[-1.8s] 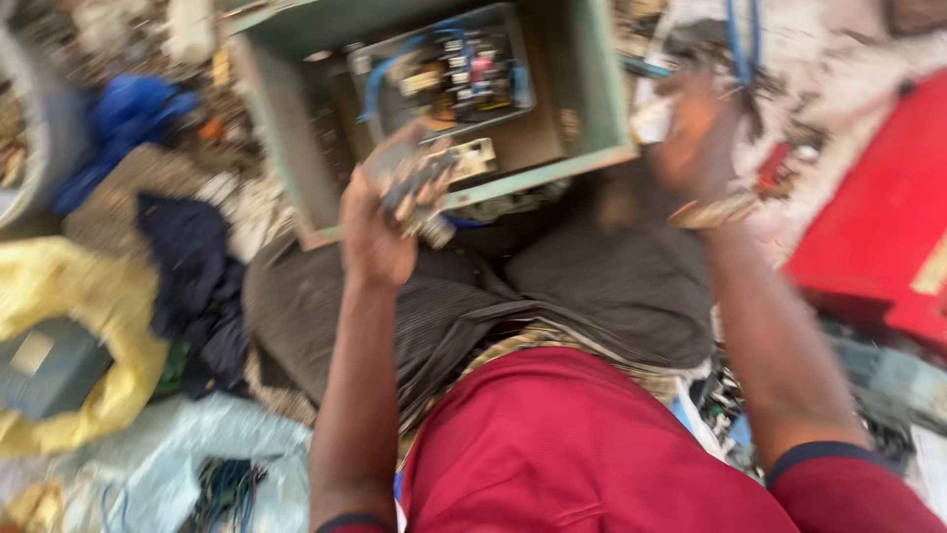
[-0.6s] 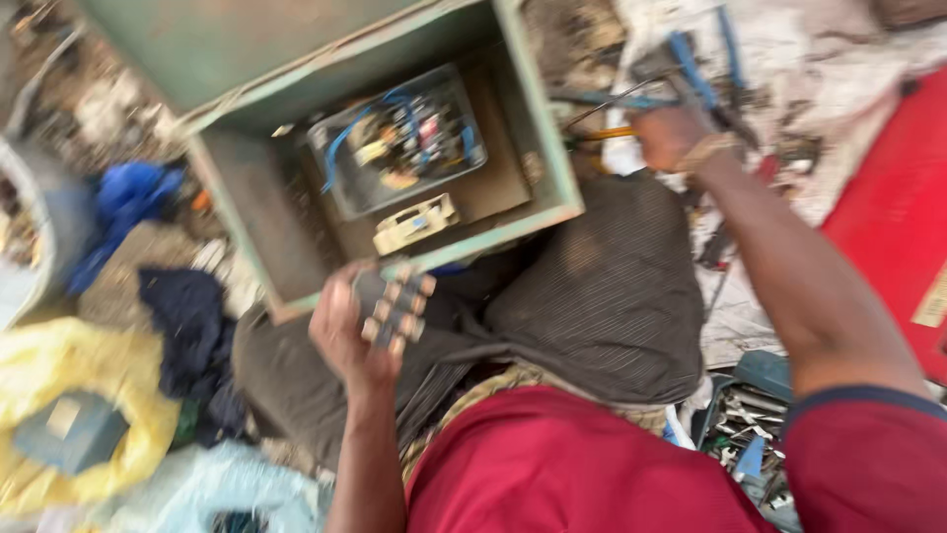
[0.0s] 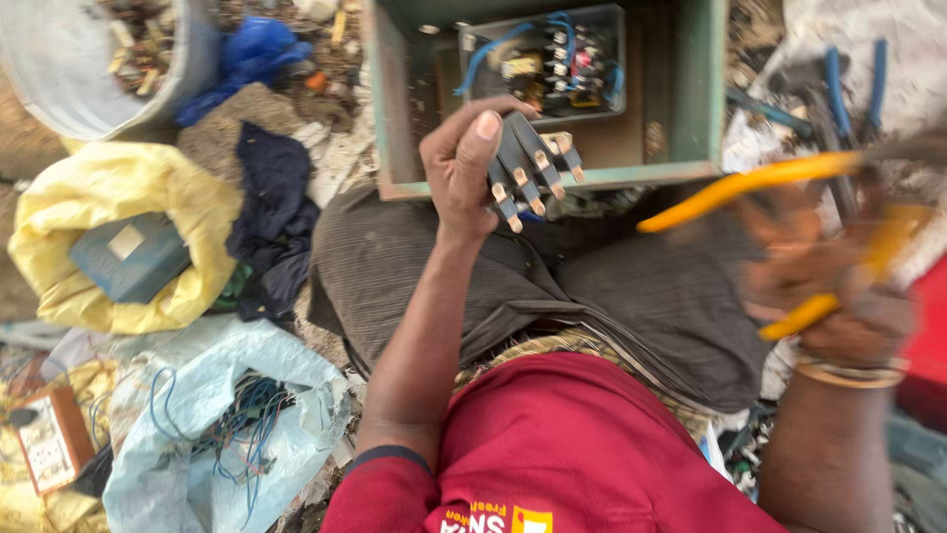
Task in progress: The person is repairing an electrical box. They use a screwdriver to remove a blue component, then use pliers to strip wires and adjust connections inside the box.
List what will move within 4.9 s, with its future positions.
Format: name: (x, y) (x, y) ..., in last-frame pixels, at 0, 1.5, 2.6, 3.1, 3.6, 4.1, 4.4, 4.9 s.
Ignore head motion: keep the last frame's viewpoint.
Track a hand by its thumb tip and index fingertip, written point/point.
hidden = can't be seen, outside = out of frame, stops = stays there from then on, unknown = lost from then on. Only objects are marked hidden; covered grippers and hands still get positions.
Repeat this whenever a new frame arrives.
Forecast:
black and brass contactor assembly: (525, 163) (240, 203) (383, 224) (385, 223) (256, 250) (355, 239) (372, 228) (370, 226)
yellow-handled pliers: (843, 200) (526, 308) (489, 275) (494, 274) (484, 287) (490, 285) (476, 287) (488, 288)
left hand: (483, 126)/(517, 110) (178, 209)/(222, 167) (333, 211)/(364, 192) (338, 212)/(367, 192) (194, 256)/(230, 225) (304, 235)/(332, 214) (322, 224)/(348, 202) (321, 223)/(355, 197)
right hand: (891, 246)/(868, 173) (540, 343)/(517, 295) (515, 311)/(490, 261) (511, 309)/(488, 271) (494, 313)/(477, 275) (512, 313)/(493, 274) (493, 313)/(474, 270) (513, 317)/(491, 292)

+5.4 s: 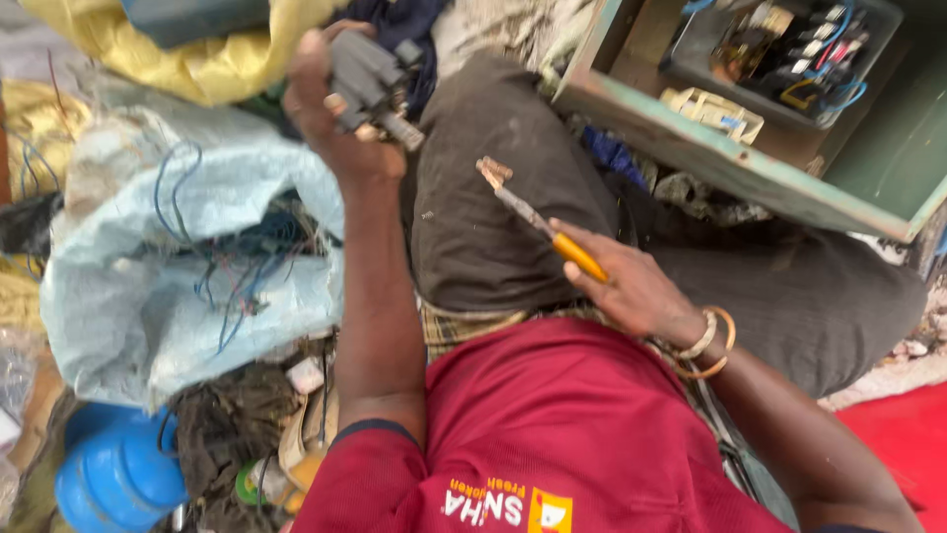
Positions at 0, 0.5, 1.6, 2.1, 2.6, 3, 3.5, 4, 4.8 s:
black and brass contactor assembly: (367, 84) (492, 102) (488, 105) (523, 102) (506, 108) (523, 112) (403, 72) (495, 99) (522, 101)
yellow-handled pliers: (555, 237) (573, 241) (583, 224) (580, 254) (604, 223) (588, 256) (588, 235) (567, 238) (586, 229)
left hand: (302, 58)/(349, 43) (449, 71)/(472, 59) (449, 71)/(466, 64) (467, 45)/(498, 37) (479, 65)/(487, 55) (478, 55)/(498, 55) (351, 42)/(384, 45) (451, 56)/(481, 51) (487, 59)/(515, 56)
right hand: (571, 271)/(560, 225) (601, 285)/(581, 229) (587, 270)/(567, 223) (605, 281)/(563, 246) (620, 265)/(606, 224) (604, 290)/(592, 273) (595, 270)/(580, 231) (593, 273)/(558, 221) (611, 261)/(577, 210)

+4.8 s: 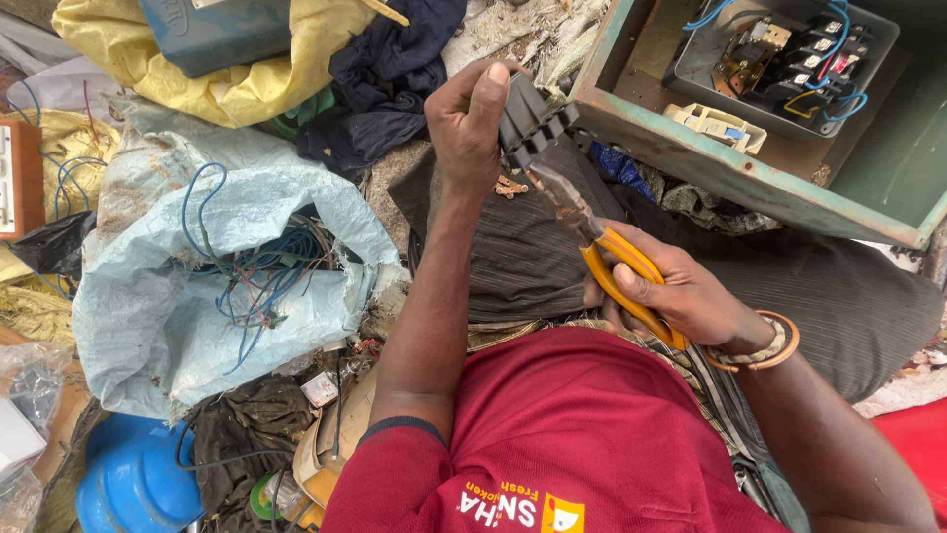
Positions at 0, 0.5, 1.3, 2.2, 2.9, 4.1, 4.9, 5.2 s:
black and brass contactor assembly: (530, 118) (532, 118) (565, 118) (380, 145) (520, 163) (462, 199) (613, 167) (651, 174)
yellow-handled pliers: (595, 240) (596, 242) (607, 266) (561, 248) (634, 267) (642, 287) stops
left hand: (496, 79)/(522, 76) (498, 77)/(524, 74) (528, 52)/(558, 51) (327, 118)/(369, 116) (469, 128)/(509, 127) (418, 174)/(462, 168) (571, 120)/(593, 131) (611, 152)/(615, 134)
right hand: (620, 271)/(585, 222) (620, 271)/(579, 231) (613, 304)/(578, 249) (577, 277)/(560, 235) (613, 272)/(627, 235) (504, 1)/outside (634, 221)/(644, 193) (699, 210)/(681, 187)

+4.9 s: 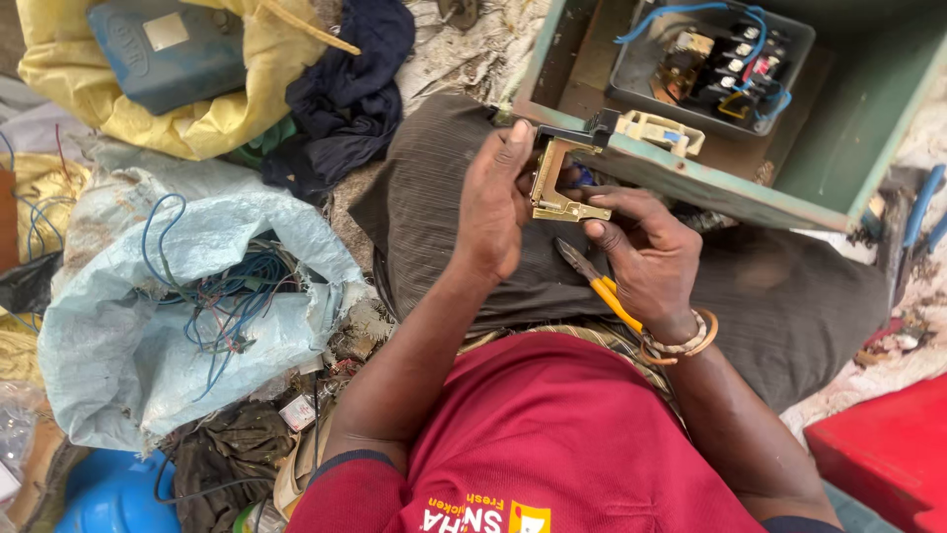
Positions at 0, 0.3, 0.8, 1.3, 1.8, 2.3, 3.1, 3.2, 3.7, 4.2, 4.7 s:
black and brass contactor assembly: (562, 175) (600, 180) (611, 188) (598, 185) (652, 215) (669, 210) (664, 223) (669, 231) (697, 217) (676, 157) (569, 129)
left hand: (516, 133)/(542, 142) (556, 160)/(562, 144) (600, 217)/(592, 127) (571, 205)/(578, 121) (641, 221)/(653, 197) (666, 217)/(671, 188) (669, 244)/(689, 209) (669, 238)/(683, 212) (702, 184)/(729, 141) (643, 169)/(652, 156) (517, 102)/(600, 99)
right hand: (588, 225)/(595, 198) (650, 211)/(632, 190) (650, 222)/(622, 198) (633, 235)/(632, 196) (646, 232)/(660, 199) (655, 225)/(682, 201) (659, 240)/(681, 212) (661, 245)/(682, 217) (691, 224)/(720, 211) (718, 221)/(750, 195) (598, 312)/(603, 287)

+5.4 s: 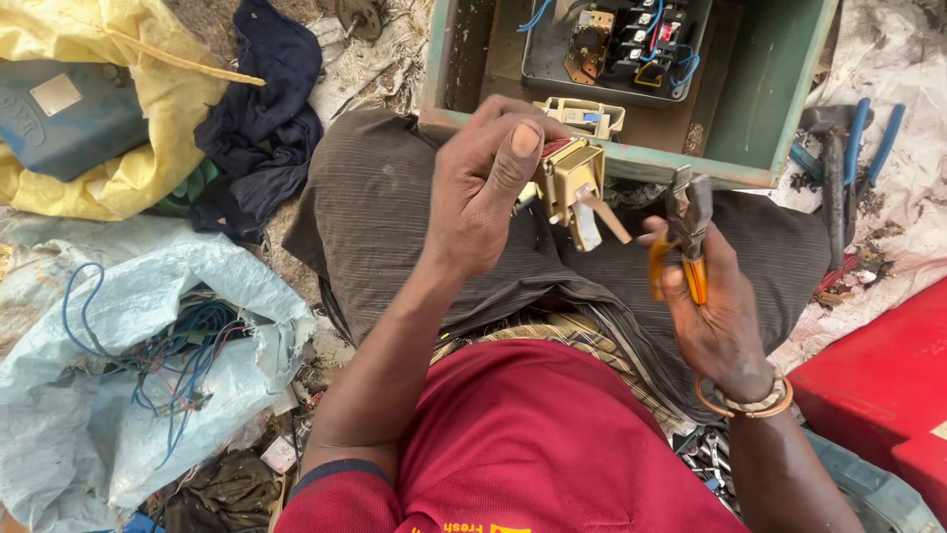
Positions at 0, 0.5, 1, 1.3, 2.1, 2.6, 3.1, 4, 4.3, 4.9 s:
black and brass contactor assembly: (570, 181) (571, 209) (581, 213) (591, 248) (594, 235) (579, 214) (574, 210) (581, 214) (575, 215) (566, 212)
yellow-handled pliers: (685, 241) (689, 226) (683, 236) (698, 257) (691, 260) (632, 268) (656, 267) (638, 282) (626, 279) (630, 272)
left hand: (528, 145)/(565, 143) (533, 153)/(583, 176) (591, 227)/(589, 187) (597, 300)/(606, 216) (637, 302)/(586, 219) (576, 201)/(573, 187) (592, 253)/(574, 192) (561, 192)/(567, 182) (560, 190)/(561, 187) (584, 221)/(565, 175)
right hand: (665, 268)/(673, 215) (682, 233)/(685, 200) (687, 233)/(687, 186) (688, 246)/(708, 209) (687, 262)/(694, 231) (596, 281)/(614, 281) (630, 276)/(646, 260) (628, 298)/(632, 256) (613, 292)/(621, 246) (588, 290)/(618, 240)

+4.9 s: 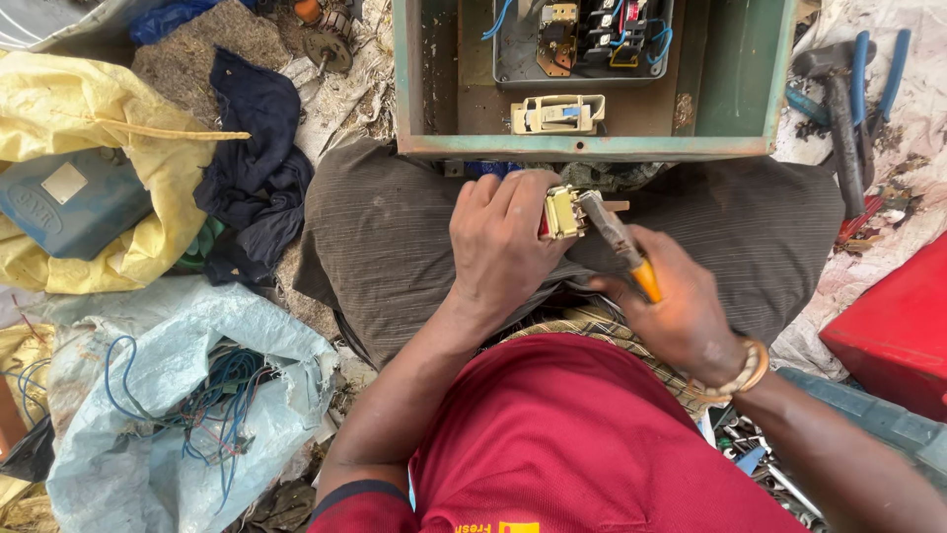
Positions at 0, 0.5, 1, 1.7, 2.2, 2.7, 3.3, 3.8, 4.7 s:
black and brass contactor assembly: (561, 213) (553, 337) (566, 249) (502, 247) (520, 228) (371, 278) (169, 346) (144, 263) (113, 166)
yellow-handled pliers: (635, 262) (660, 305) (661, 244) (622, 256) (592, 246) (583, 236) (611, 245) (621, 247) (613, 262)
left hand: (580, 218)/(553, 177) (543, 405)/(589, 373) (569, 273)/(575, 225) (551, 238)/(516, 220) (537, 204)/(517, 201) outside/(76, 1) (223, 318)/(151, 318) (43, 231)/(54, 257) (50, 280)/(29, 296)
right hand: (598, 283)/(620, 229) (644, 271)/(638, 265) (656, 242)/(639, 208) (581, 292)/(587, 265) (572, 264)/(558, 246) (586, 248)/(564, 230) (602, 262)/(601, 238) (611, 261)/(614, 238) (602, 280)/(604, 253)

